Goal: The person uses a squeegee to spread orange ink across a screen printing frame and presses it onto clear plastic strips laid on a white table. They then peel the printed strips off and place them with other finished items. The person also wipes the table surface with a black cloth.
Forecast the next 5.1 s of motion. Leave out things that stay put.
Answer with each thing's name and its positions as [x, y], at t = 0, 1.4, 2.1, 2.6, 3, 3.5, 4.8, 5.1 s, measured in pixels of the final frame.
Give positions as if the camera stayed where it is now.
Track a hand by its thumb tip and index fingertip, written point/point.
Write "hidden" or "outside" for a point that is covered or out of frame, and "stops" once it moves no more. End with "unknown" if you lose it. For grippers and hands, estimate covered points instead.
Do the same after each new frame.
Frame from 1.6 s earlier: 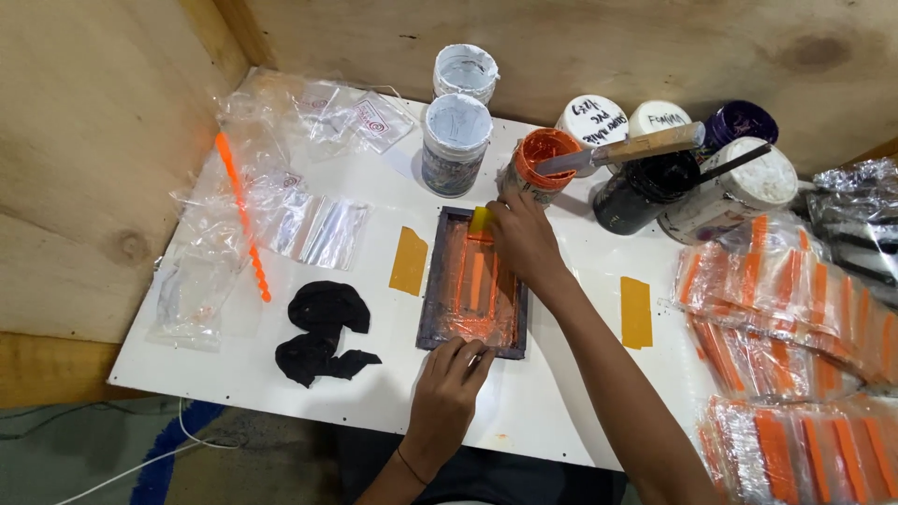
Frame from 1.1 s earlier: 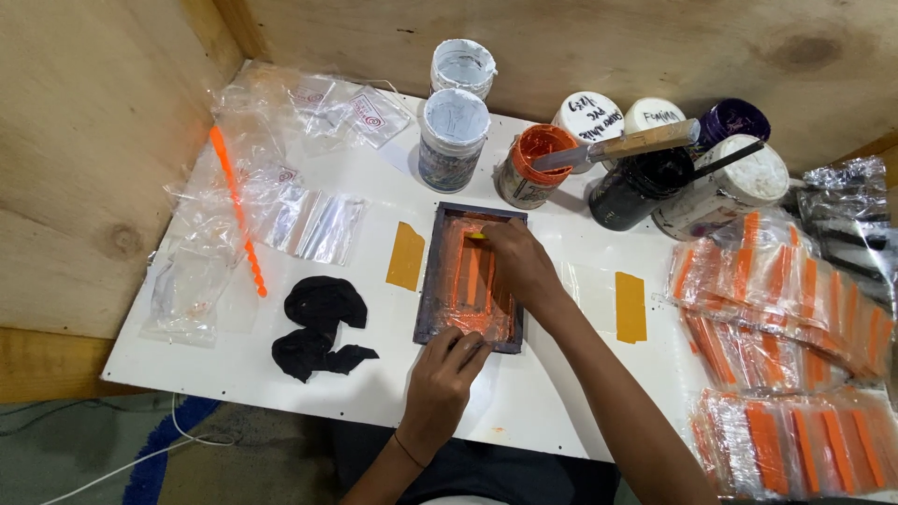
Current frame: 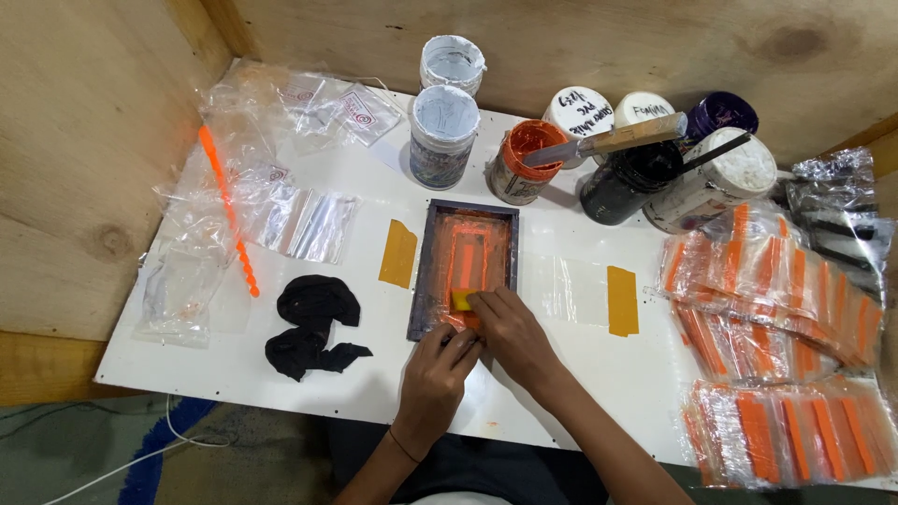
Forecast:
dark screen printing frame with orange ink: [464, 271] [464, 271] [464, 272] [463, 271] [464, 271] [464, 270] [486, 268] [542, 282]
small yellow squeegee: [464, 300] [477, 207] stops
left hand: [475, 345]/[479, 337] [440, 332]/[454, 322] [410, 266]/[419, 247] stops
right hand: [483, 318]/[468, 301] [509, 231]/[515, 208] [501, 260]/[514, 240] [501, 262]/[512, 241] [501, 262]/[514, 240] [500, 262]/[512, 240] [528, 260]/[539, 236] [583, 280]/[592, 259]

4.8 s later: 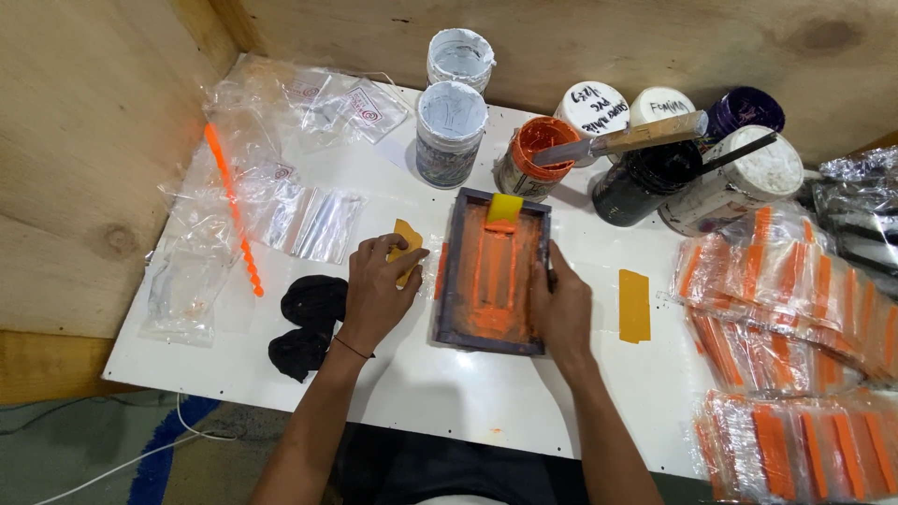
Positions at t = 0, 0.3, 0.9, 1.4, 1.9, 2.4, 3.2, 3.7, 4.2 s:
dark screen printing frame with orange ink: [494, 272] [551, 287] [562, 287] [512, 282] stops
small yellow squeegee: [504, 212] [504, 212] [504, 212] [504, 212] [504, 212] [504, 212] [525, 224] [521, 231] [517, 248]
left hand: [416, 268]/[425, 253] [419, 264]/[424, 249] [424, 267]/[424, 251] [423, 266]/[424, 252] [422, 266]/[425, 253] [422, 265]/[424, 253] [510, 353]/[529, 343] [506, 352]/[517, 350] [504, 348]/[517, 350]
right hand: [538, 264]/[549, 239] [595, 285]/[605, 263] [606, 287]/[618, 263] [552, 270]/[558, 248] [548, 271]/[558, 250] [549, 271]/[563, 254] [531, 221]/[521, 196] [523, 231]/[515, 220] [534, 259]/[518, 255]

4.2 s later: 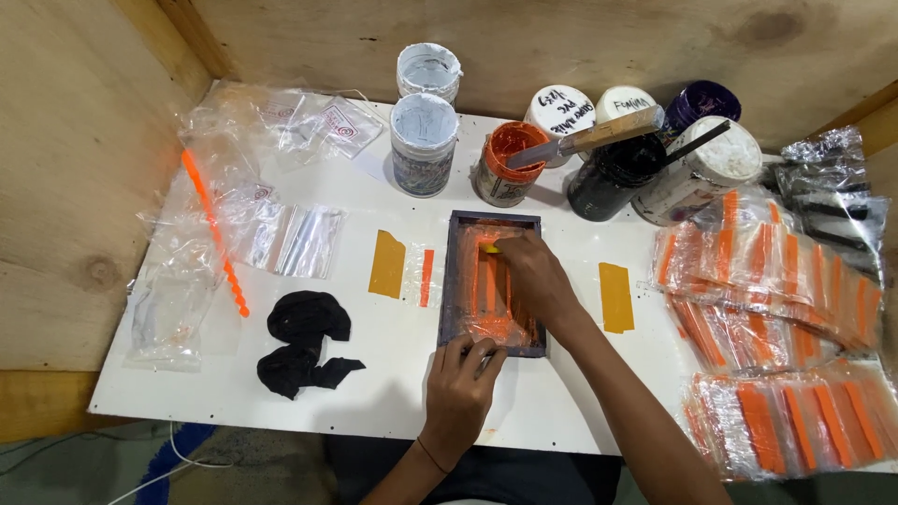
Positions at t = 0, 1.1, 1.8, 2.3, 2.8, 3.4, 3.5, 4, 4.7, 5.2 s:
small yellow squeegee: [491, 248] [490, 304] [504, 289] [498, 224] [519, 225] stops
left hand: [489, 349]/[501, 349] [497, 356]/[502, 347] [495, 350]/[504, 353] [492, 352]/[501, 353] [453, 344]/[477, 330] [403, 278]/[415, 255] [403, 281]/[414, 257] [408, 286]/[418, 259] stops
right hand: [514, 260]/[498, 257] [507, 318]/[492, 305] [503, 296]/[488, 295] [518, 235]/[499, 236] [542, 244]/[553, 221] [529, 271]/[543, 253] stops

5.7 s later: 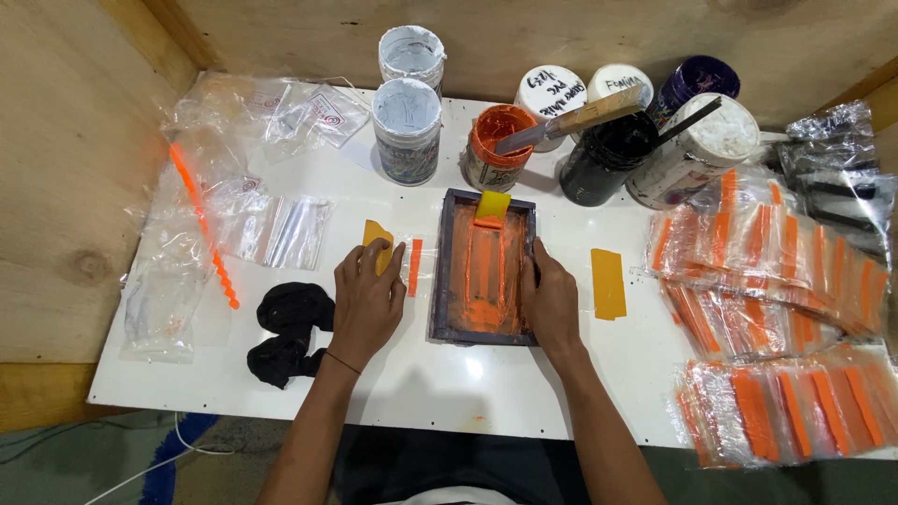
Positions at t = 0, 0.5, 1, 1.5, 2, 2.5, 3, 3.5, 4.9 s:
dark screen printing frame with orange ink: [485, 267] [493, 308] [466, 405] [519, 295] [524, 275] stops
small yellow squeegee: [492, 208] [492, 208] [492, 208] [492, 208] [492, 208] [492, 208] [492, 208] [492, 208] [525, 237]
left hand: [396, 279]/[406, 248] [394, 278]/[405, 247] [392, 277]/[405, 250] [396, 278]/[408, 252] [396, 278]/[406, 251] [396, 278]/[408, 251] [398, 277]/[408, 251] [399, 269]/[410, 247] [551, 387]/[561, 359]
right hand: [524, 258]/[533, 240] [536, 302]/[547, 280] [512, 393]/[524, 360] [561, 290]/[569, 270] [566, 265]/[573, 246] [564, 263]/[572, 245] [562, 263]/[573, 246] [586, 254]/[589, 240] [536, 236]/[529, 245]

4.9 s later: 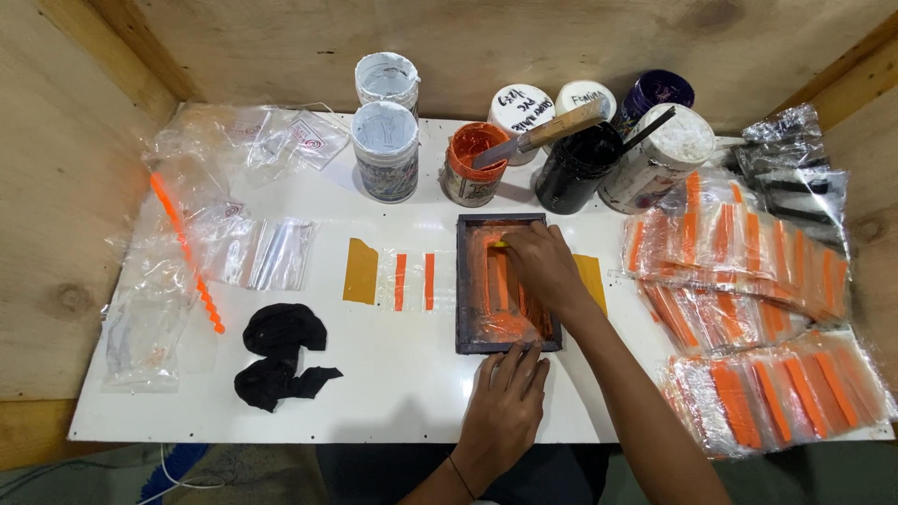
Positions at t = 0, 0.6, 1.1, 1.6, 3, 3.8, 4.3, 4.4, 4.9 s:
small yellow squeegee: [501, 243] [497, 263] [499, 292] [500, 315] [498, 228] [524, 209] stops
left hand: [538, 390]/[545, 361] [540, 391]/[543, 361] [541, 390]/[543, 360] [540, 386]/[541, 364] [540, 392]/[542, 362] [543, 372]/[548, 348] [379, 265]/[386, 247] [383, 269]/[388, 250] [380, 273]/[387, 254]
right hand: [514, 244]/[509, 254] [518, 279]/[501, 262] [519, 300]/[504, 291] [520, 325]/[507, 319] [518, 228]/[500, 221] [546, 258]/[550, 240] stops

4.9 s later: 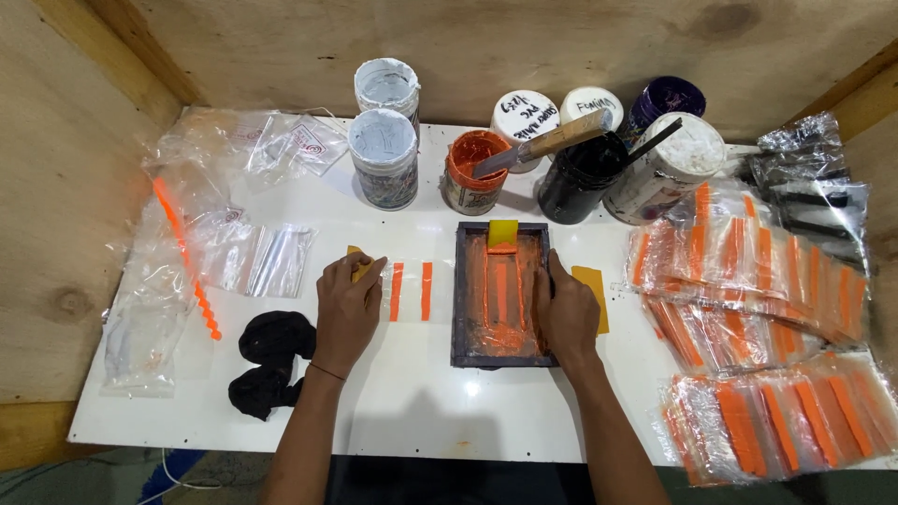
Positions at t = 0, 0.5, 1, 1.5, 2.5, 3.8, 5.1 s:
dark screen printing frame with orange ink: [504, 293] [506, 292] [506, 292] [506, 293] [522, 281] [535, 341] [553, 295]
right hand: [541, 271]/[551, 255] [544, 271]/[552, 256] [544, 272]/[551, 255] [545, 273]/[551, 256] [559, 267]/[570, 245] [573, 329]/[585, 299] [591, 269]/[598, 251]

